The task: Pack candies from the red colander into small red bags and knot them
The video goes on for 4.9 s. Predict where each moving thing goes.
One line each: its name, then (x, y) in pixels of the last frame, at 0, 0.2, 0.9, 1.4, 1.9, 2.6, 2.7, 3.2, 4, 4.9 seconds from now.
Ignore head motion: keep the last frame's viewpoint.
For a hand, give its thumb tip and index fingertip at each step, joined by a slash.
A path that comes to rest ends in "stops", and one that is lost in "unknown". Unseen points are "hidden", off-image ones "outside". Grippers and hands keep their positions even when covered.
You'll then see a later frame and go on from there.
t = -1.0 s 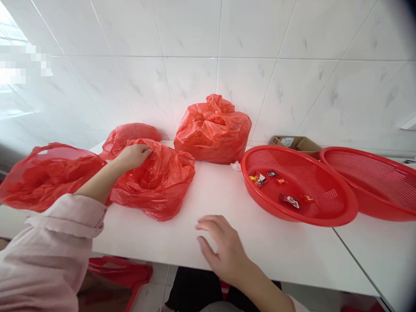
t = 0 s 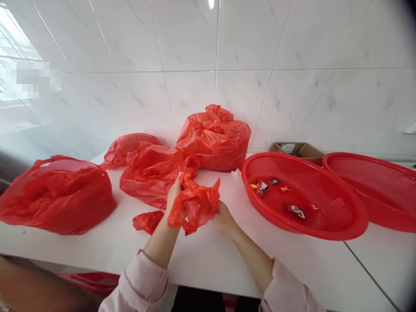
small red plastic bag: (195, 204) (215, 208) (224, 209) (221, 210) (222, 212) (238, 240) (244, 239) (239, 249) (271, 268) (240, 239)
crumpled red plastic bag: (148, 222) (148, 222) (148, 222) (104, 169) hidden hidden hidden hidden hidden hidden
bunch of yellow, red and black wrapped candies: (259, 187) (259, 187) (259, 187) (259, 187) (259, 187) (259, 187) (259, 187) (259, 187) (261, 186) (243, 225)
left hand: (194, 178)/(196, 181) (198, 193)/(199, 204) (196, 208)/(197, 204) (111, 161)/(94, 149) (163, 160)/(160, 156) (183, 198)/(180, 201) (185, 203)/(182, 202) (212, 219)/(213, 226) (221, 226)/(229, 213) (221, 229)/(215, 201)
right hand: (204, 206)/(200, 206) (226, 194)/(211, 194) (225, 200)/(225, 196) (222, 203)/(223, 198) (224, 202)/(224, 201) (252, 234)/(251, 224) (255, 232)/(253, 223) (259, 254)/(244, 242) (270, 191)/(262, 182) (239, 235)/(241, 221)

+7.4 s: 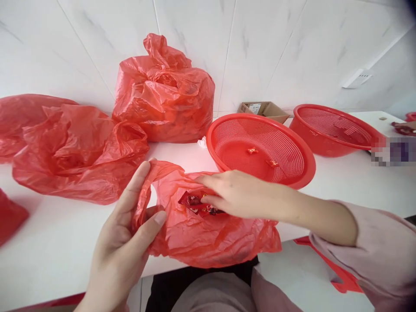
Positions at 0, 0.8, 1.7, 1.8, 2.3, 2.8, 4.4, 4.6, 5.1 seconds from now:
small red plastic bag: (208, 225) (209, 221) (208, 222) (211, 224) (206, 224) (212, 222) (201, 229) (219, 263) (183, 302)
small red and gold candy: (252, 151) (237, 143) (200, 221) (200, 221) (200, 221) (200, 221) hidden hidden hidden
small red and gold candy: (272, 164) (272, 164) hidden hidden hidden (245, 164) hidden hidden hidden
left hand: (172, 206)/(144, 168) (170, 209)/(141, 173) (172, 211)/(138, 173) (172, 210)/(140, 172) (165, 214)/(132, 180) (172, 210)/(142, 170) (87, 208)/(85, 197) unknown
right hand: (204, 200)/(194, 194) (237, 149)/(234, 148) (241, 167)/(240, 168) (237, 159)/(234, 157) (266, 167)/(262, 157) (233, 175)/(230, 175) (311, 192)/(297, 163) (321, 129)/(296, 105) unknown

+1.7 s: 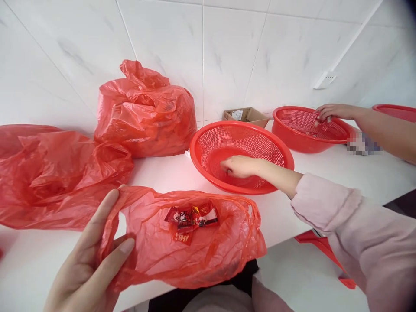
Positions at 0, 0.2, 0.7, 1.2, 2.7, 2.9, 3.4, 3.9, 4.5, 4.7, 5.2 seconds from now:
small red plastic bag: (188, 238) (192, 240) (188, 240) (192, 237) (175, 248) (184, 284) outside (156, 208) (128, 210) (103, 220) (146, 232)
left hand: (148, 233)/(114, 197) (148, 231)/(116, 196) (141, 237)/(111, 204) (147, 231)/(118, 193) (53, 243)/(54, 231) unknown
right hand: (227, 174)/(226, 175) (217, 169)/(215, 167) (253, 171)/(248, 161) (209, 187)/(207, 187) (280, 196)/(266, 169) (272, 139)/(250, 119) unknown

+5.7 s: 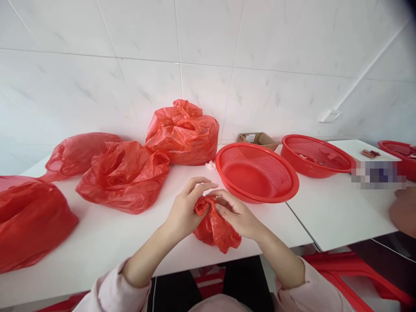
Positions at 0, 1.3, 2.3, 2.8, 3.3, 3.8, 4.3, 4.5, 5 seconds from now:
small red plastic bag: (216, 225) (217, 225) (222, 231) (219, 228) (217, 236) (217, 231) (215, 231) (221, 228) (219, 228)
left hand: (203, 203)/(217, 188) (176, 218)/(177, 236) (210, 214)/(217, 206) (199, 222)/(206, 214) (207, 223)/(212, 212) (197, 216)/(209, 214) (178, 211)/(177, 224) (194, 205)/(202, 211) (216, 233)/(224, 219)
right hand: (214, 206)/(208, 200) (244, 209)/(242, 217) (233, 214)/(229, 212) (237, 209)/(234, 210) (228, 216)/(224, 217) (237, 212)/(232, 215) (251, 207)/(257, 219) (228, 215)/(228, 210) (246, 186)/(240, 197)

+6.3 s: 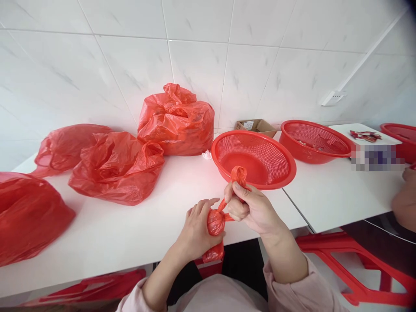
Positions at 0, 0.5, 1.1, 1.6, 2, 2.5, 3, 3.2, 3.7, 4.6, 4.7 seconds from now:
small red plastic bag: (215, 228) (219, 232) (216, 229) (216, 227) (213, 240) (201, 206) (205, 217) (205, 221) (192, 229) stops
right hand: (234, 184)/(228, 202) (232, 184)/(228, 204) (226, 174)/(217, 180) (213, 172)/(200, 177) (192, 174)/(189, 165) (212, 194)/(206, 186) (204, 200)/(199, 196) (201, 201)/(199, 203) (199, 202)/(196, 203) (205, 208)/(203, 207) (207, 203)/(203, 207)

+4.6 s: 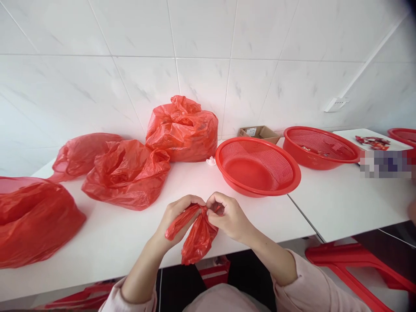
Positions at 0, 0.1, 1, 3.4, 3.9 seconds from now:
right hand: (210, 212)/(208, 212) (212, 208)/(209, 212) (220, 214)/(216, 215) (209, 236)/(206, 236) (210, 236)/(206, 236)

